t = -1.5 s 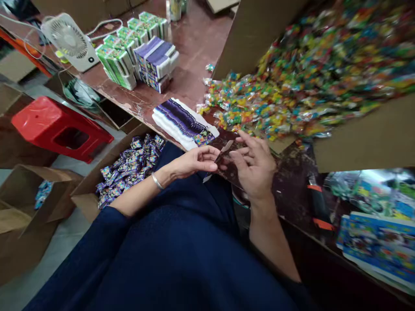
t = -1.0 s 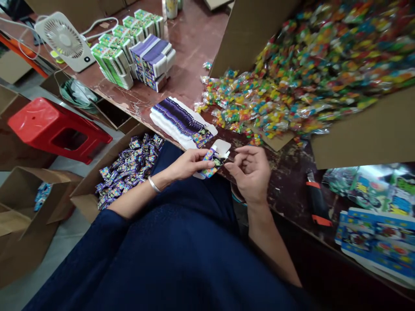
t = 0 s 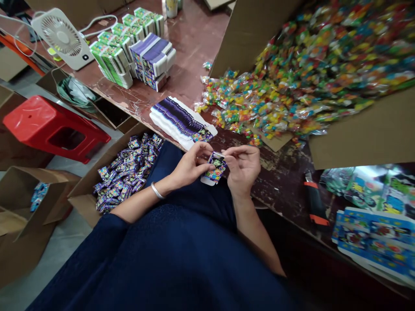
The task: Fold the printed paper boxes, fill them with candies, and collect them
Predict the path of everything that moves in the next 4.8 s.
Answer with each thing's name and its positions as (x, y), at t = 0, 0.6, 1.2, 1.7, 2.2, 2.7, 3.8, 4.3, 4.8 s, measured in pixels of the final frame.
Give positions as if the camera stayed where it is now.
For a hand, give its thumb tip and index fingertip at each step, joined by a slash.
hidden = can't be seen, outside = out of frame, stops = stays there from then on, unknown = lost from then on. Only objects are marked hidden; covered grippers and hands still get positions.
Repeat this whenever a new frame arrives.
purple printed paper box: (215, 168) (213, 168) (216, 175) (215, 159) (218, 161) (218, 166) hidden hidden hidden
purple printed paper box: (202, 136) (202, 136) (202, 136) (202, 136) (202, 136) (202, 136) (202, 136) (201, 137) (215, 150)
left hand: (218, 168)/(211, 153) (213, 169)/(217, 149) (211, 173)/(208, 160) (214, 167)/(216, 156) (219, 168)/(218, 157) (224, 171)/(216, 156) unknown
right hand: (227, 155)/(233, 154) (222, 151)/(224, 159) (247, 146)/(253, 143) (265, 144)/(261, 144) (227, 150)/(227, 153) (223, 157)/(223, 157) (223, 141)/(220, 139) (215, 132)/(215, 130) (231, 139)/(235, 141)

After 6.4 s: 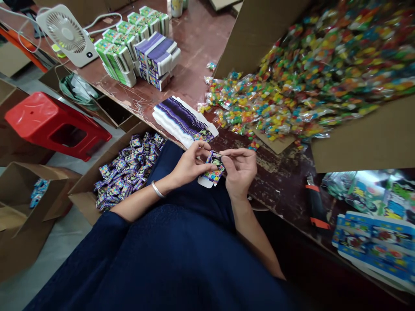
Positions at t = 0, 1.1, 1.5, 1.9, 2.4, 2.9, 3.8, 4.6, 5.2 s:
purple printed paper box: (213, 169) (211, 174) (210, 161) (215, 164) (220, 164) (220, 169) (209, 168) hidden hidden
purple printed paper box: (203, 136) (203, 136) (203, 136) (203, 136) (203, 136) (203, 136) (203, 136) (203, 138) (216, 158)
clear-wrapped colorful candy packet: hidden (255, 146) (257, 147) (231, 160) hidden hidden hidden hidden hidden
left hand: (220, 169)/(209, 152) (210, 169)/(206, 158) (206, 171)/(206, 162) (211, 170)/(214, 164) (218, 173)/(218, 160) (224, 175)/(218, 160) (209, 169)/(211, 156) (194, 145)/(199, 127) (218, 160)/(211, 159)
right hand: (224, 156)/(230, 155) (248, 144)/(254, 144) (251, 150)/(255, 143) (237, 158)/(232, 158) (226, 155)/(225, 156) (225, 161)/(223, 160) (221, 157)/(217, 161) (216, 134)/(215, 131) (235, 144)/(238, 145)

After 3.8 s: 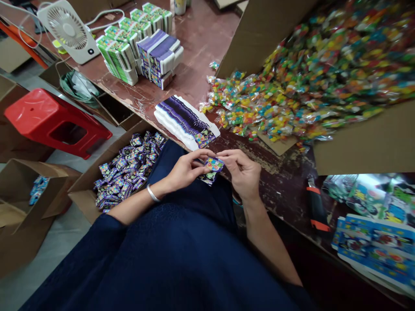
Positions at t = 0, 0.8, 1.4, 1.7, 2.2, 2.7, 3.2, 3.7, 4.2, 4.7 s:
purple printed paper box: (204, 137) (204, 139) (219, 158) (218, 161) (219, 159) (221, 161) (217, 168) (212, 169) (209, 169) (210, 158)
left hand: (210, 170)/(213, 157) (195, 145)/(201, 127) (220, 161)/(213, 160) (220, 161)/(227, 160) (224, 163)/(224, 162) (221, 160)/(213, 157) (218, 170)/(219, 153) (214, 166)/(210, 153) (211, 166)/(214, 153) (209, 171)/(209, 155)
right hand: (223, 158)/(219, 162) (218, 134)/(217, 131) (237, 145)/(240, 146) (235, 156)/(240, 144) (230, 163)/(237, 155) (222, 160)/(223, 159) (226, 159)/(226, 156) (220, 155)/(224, 157) (217, 161)/(220, 160) (238, 138)/(237, 131)

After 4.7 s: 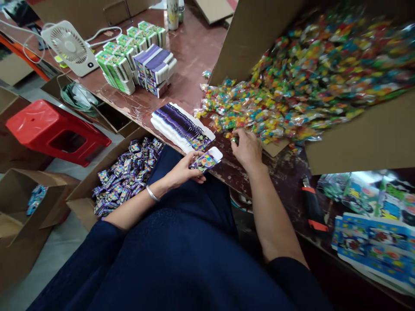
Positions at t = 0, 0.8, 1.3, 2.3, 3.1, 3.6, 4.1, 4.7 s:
purple printed paper box: (206, 162) (211, 164) (212, 169) (197, 170) hidden hidden hidden hidden
purple printed paper box: (200, 141) (200, 141) (200, 141) (200, 141) (199, 142) (207, 143) (215, 168) (218, 170)
left hand: (205, 174)/(205, 158) (211, 170)/(211, 161) (217, 173)/(211, 160) (193, 171)/(197, 161) (191, 150)/(195, 132) (200, 151)/(199, 142) (216, 181)/(223, 170) (223, 180)/(221, 174)
right hand: (232, 142)/(232, 134) (217, 152)/(219, 155) (218, 160)/(218, 161) (209, 163)/(208, 159) (212, 140)/(212, 136) (224, 139)/(228, 140) (223, 168)/(229, 153) (224, 175)/(238, 168)

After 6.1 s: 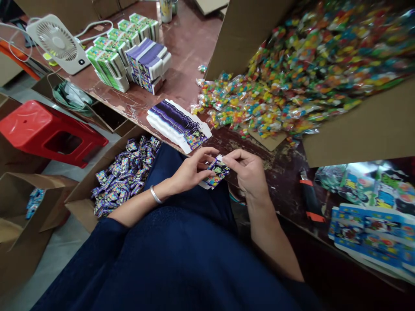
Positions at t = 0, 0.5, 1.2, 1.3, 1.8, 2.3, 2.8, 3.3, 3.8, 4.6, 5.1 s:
purple printed paper box: (215, 173) (214, 176) (214, 160) (215, 161) (219, 164) (218, 168) (215, 166) (190, 162) hidden hidden hidden
purple printed paper box: (196, 138) (196, 138) (196, 138) (196, 138) (196, 138) (196, 138) (196, 138) (196, 138) (196, 138) (216, 148) (219, 173)
clear-wrapped colorful candy packet: hidden hidden (252, 144) (243, 151) hidden hidden hidden hidden hidden hidden hidden
left hand: (217, 175)/(218, 155) (217, 172)/(215, 162) (208, 168)/(211, 161) (209, 168)/(211, 163) (218, 173)/(215, 160) (222, 176)/(216, 157) (211, 173)/(213, 153) (183, 167)/(192, 156) (173, 143)/(171, 127) (211, 153)/(204, 153) (217, 181)/(226, 167)
right hand: (221, 157)/(225, 161) (224, 160)/(222, 161) (250, 143)/(247, 138) (245, 148)/(247, 141) (224, 153)/(221, 150) (225, 158)/(227, 159) (220, 155)/(224, 156) (225, 159)/(226, 149) (225, 145)/(223, 143) (229, 140)/(233, 142) (225, 171)/(232, 149)

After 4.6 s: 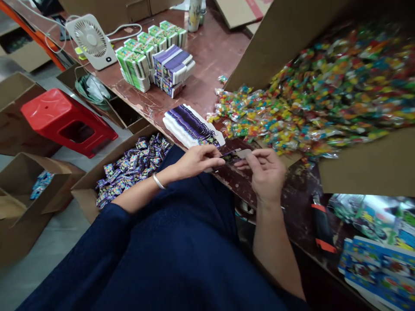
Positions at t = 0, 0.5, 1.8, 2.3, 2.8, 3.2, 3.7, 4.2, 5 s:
purple printed paper box: (230, 159) (231, 184) (225, 182) (221, 181) (220, 179) (220, 182) (227, 178) (254, 173) (247, 163)
left hand: (225, 163)/(217, 162) (230, 193)/(239, 180) (227, 186)/(229, 170) (222, 182)/(220, 166) (221, 179)/(230, 162) (222, 186)/(229, 164) (229, 180)/(235, 165) (251, 171)/(243, 161) (241, 171)/(239, 161)
right hand: (246, 153)/(249, 155) (237, 183)/(247, 162) (236, 173)/(234, 173) (230, 169)/(234, 170) (232, 168)/(232, 170) (226, 167)/(232, 173) (238, 166)/(236, 173) (266, 158)/(259, 154) (269, 144)/(264, 142)

